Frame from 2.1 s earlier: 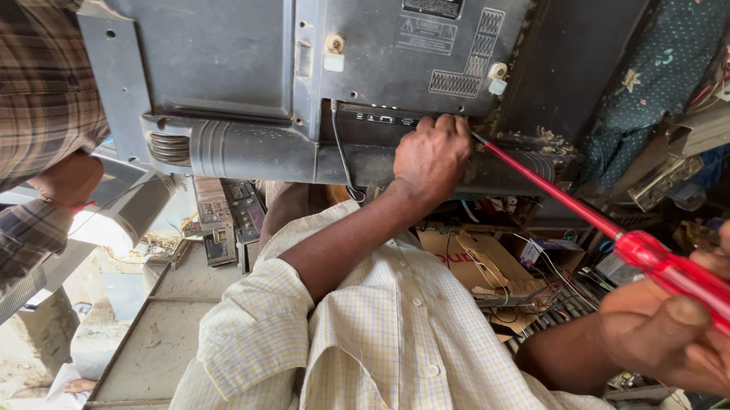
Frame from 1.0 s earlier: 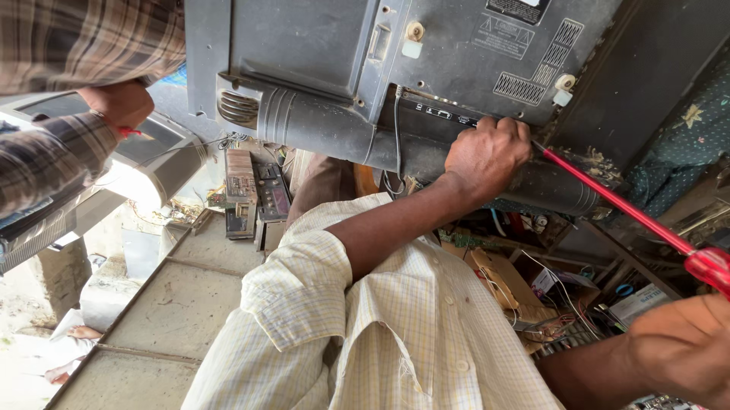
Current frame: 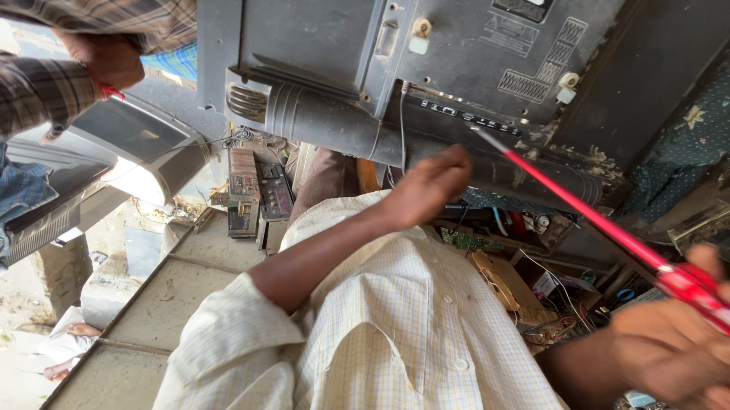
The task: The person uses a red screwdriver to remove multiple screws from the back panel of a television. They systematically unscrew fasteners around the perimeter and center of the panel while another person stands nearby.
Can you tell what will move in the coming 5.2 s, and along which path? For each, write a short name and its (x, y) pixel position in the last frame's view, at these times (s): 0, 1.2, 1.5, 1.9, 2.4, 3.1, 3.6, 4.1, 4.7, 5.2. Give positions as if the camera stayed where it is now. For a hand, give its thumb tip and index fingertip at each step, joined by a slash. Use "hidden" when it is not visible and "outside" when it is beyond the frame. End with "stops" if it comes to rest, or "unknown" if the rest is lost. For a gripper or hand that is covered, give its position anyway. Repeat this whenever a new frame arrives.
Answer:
long red screwdriver: (644, 255) (536, 204) (531, 197) (530, 227) (539, 243) (535, 194) (537, 185) (561, 169) (490, 199) (519, 185)
left hand: (460, 171)/(461, 177) (432, 149)/(413, 121) (437, 131)/(416, 95) (446, 130)/(443, 95) (444, 138)/(444, 103) (437, 125)/(421, 97) (465, 134)/(454, 90) (473, 127)/(466, 90) (458, 127)/(448, 95) (452, 123)/(442, 97)
right hand: (710, 305)/outside (548, 283)/(692, 257) (566, 255)/(655, 227) (543, 245)/(657, 319) (547, 269)/(636, 276) (555, 255)/(686, 243) (582, 248)/(704, 256) (635, 281)/(721, 237) (668, 382)/(569, 265) (612, 287)/(638, 229)

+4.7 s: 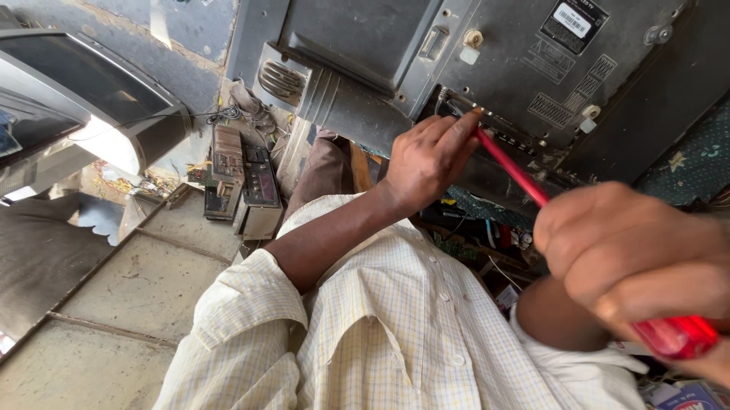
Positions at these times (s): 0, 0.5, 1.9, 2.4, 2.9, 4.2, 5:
long red screwdriver: (559, 216) (561, 205) (473, 208) (550, 196) (590, 186) (634, 277) (640, 271)
small metal screw: hidden hidden hidden hidden (455, 105) (451, 143) hidden
left hand: (480, 140)/(479, 108) (475, 135)/(472, 108) (415, 110)/(428, 82) (463, 125)/(460, 111) (415, 110)/(413, 126) (443, 131)/(457, 133) (434, 121)/(450, 127)
right hand: outside/(634, 288) (643, 310)/(676, 260) (427, 269)/(477, 219) (459, 146)/(501, 130) (500, 135)/(536, 109) (563, 222)/(634, 207) outside/(700, 264)

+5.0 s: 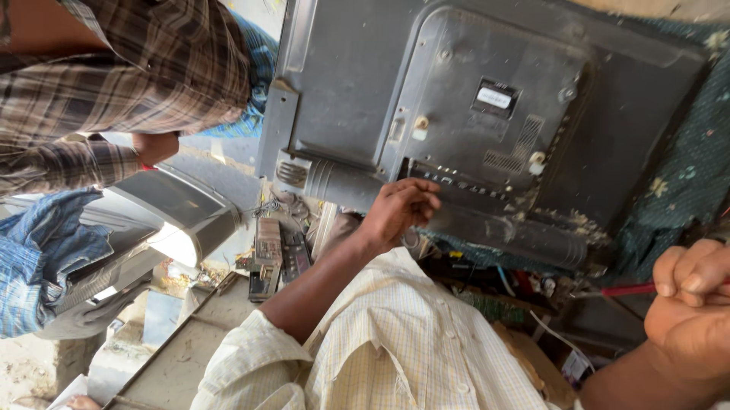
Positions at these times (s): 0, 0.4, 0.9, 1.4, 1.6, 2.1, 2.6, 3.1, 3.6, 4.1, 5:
long red screwdriver: (633, 289) (720, 103) (569, 44) (565, 40) (562, 36) (531, 22) (503, 9) outside outside outside outside
left hand: (420, 186)/(435, 189) (417, 124)/(398, 139) (451, 78)/(407, 100) (456, 67)/(415, 97) (456, 68)/(415, 98) (449, 63)/(418, 65) (451, 60)/(443, 44) (440, 55)/(434, 48) (429, 69)/(426, 55) stops
right hand: (723, 280)/(688, 274) outside (577, 42)/(615, 12) (580, 36)/(603, 11) (574, 31)/outside unknown

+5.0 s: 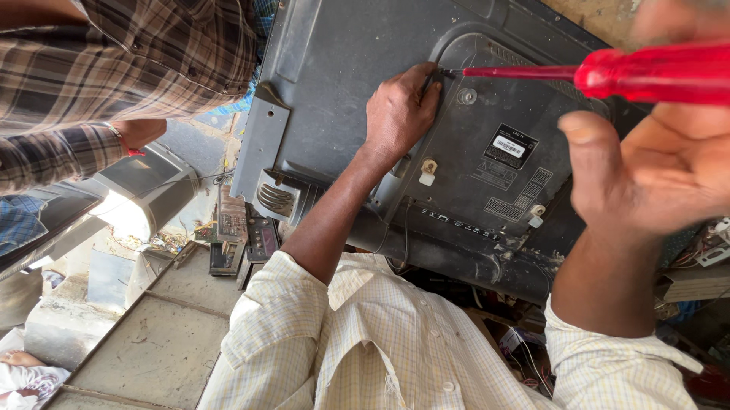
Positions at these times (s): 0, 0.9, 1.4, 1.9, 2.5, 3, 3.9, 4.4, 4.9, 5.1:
long red screwdriver: (599, 75) (604, 76) (599, 85) (627, 95) (613, 79) (606, 86) (603, 98) (622, 102) (612, 98) (614, 97)
right hand: (645, 87)/(671, 46) (654, 88)/(668, 57) (635, 87)/(674, 51) (706, 106)/(678, 78) (664, 87)/(655, 58) (633, 107)/(692, 64) (638, 103)/(720, 63) (670, 102)/(672, 80) (652, 96)/(665, 69) (652, 101)/(655, 81)

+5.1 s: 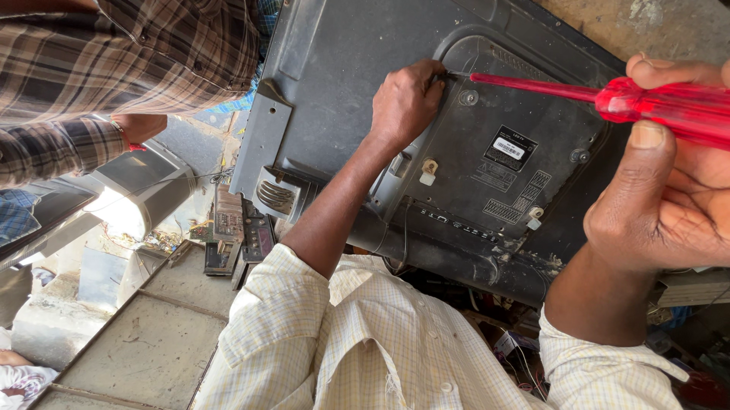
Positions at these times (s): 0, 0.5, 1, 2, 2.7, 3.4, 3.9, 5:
long red screwdriver: (616, 99) (652, 98) (655, 105) (583, 137) (598, 127) (651, 156) (712, 132) (654, 144)
left hand: (437, 81)/(439, 69) (438, 72)/(439, 75) (436, 68)/(442, 69) (434, 70)/(441, 69) (436, 71)/(444, 74) (444, 76)/(440, 78) (429, 68)/(427, 74) (422, 85)/(418, 85)
right hand: (653, 103)/(656, 84) (728, 119)/(715, 86) outside (580, 178)/(721, 168) (614, 139)/(705, 103) (708, 182)/(698, 159) outside (680, 170)/(721, 148)

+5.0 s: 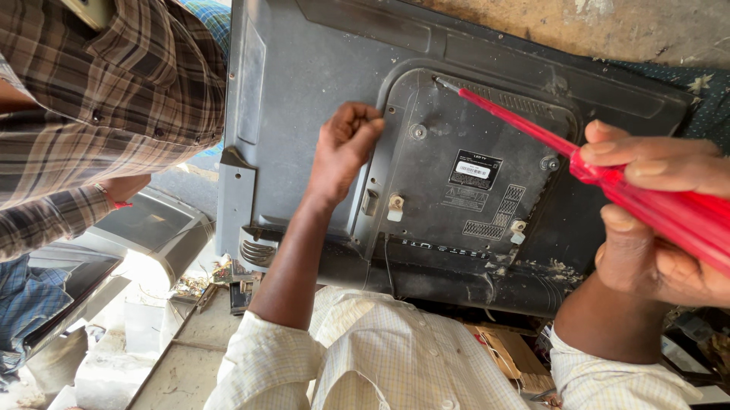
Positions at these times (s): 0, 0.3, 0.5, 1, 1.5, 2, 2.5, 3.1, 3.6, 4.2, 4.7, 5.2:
long red screwdriver: (593, 165) (589, 154) (586, 127) (581, 133) (566, 111) (611, 135) (566, 65) (580, 69) (563, 45) (578, 52) (554, 56) (575, 73)
small metal screw: (435, 79) (436, 74) (436, 74) (435, 73) (434, 72) (432, 71) (434, 66) (434, 67) hidden hidden hidden (430, 64)
left hand: (381, 121)/(379, 119) (455, 116)/(431, 68) (460, 97)/(455, 69) (449, 89)/(452, 70) (448, 107)/(417, 64) (446, 107)/(420, 70) (447, 103)/(423, 68) (455, 84)/(460, 36) (477, 73)/(454, 62) (478, 81)/(480, 61) (473, 80)/(464, 70) (425, 68)/(413, 48)
right hand: (622, 190)/(659, 162) (583, 172)/(692, 142) (570, 147)/outside (555, 134)/outside outside/(677, 122) (682, 112)/(614, 91) (637, 79)/(652, 73) (632, 80)/(669, 62) (485, 49)/(500, 21) (492, 71)/(526, 16) (483, 75)/(495, 39) (472, 76)/(496, 41)

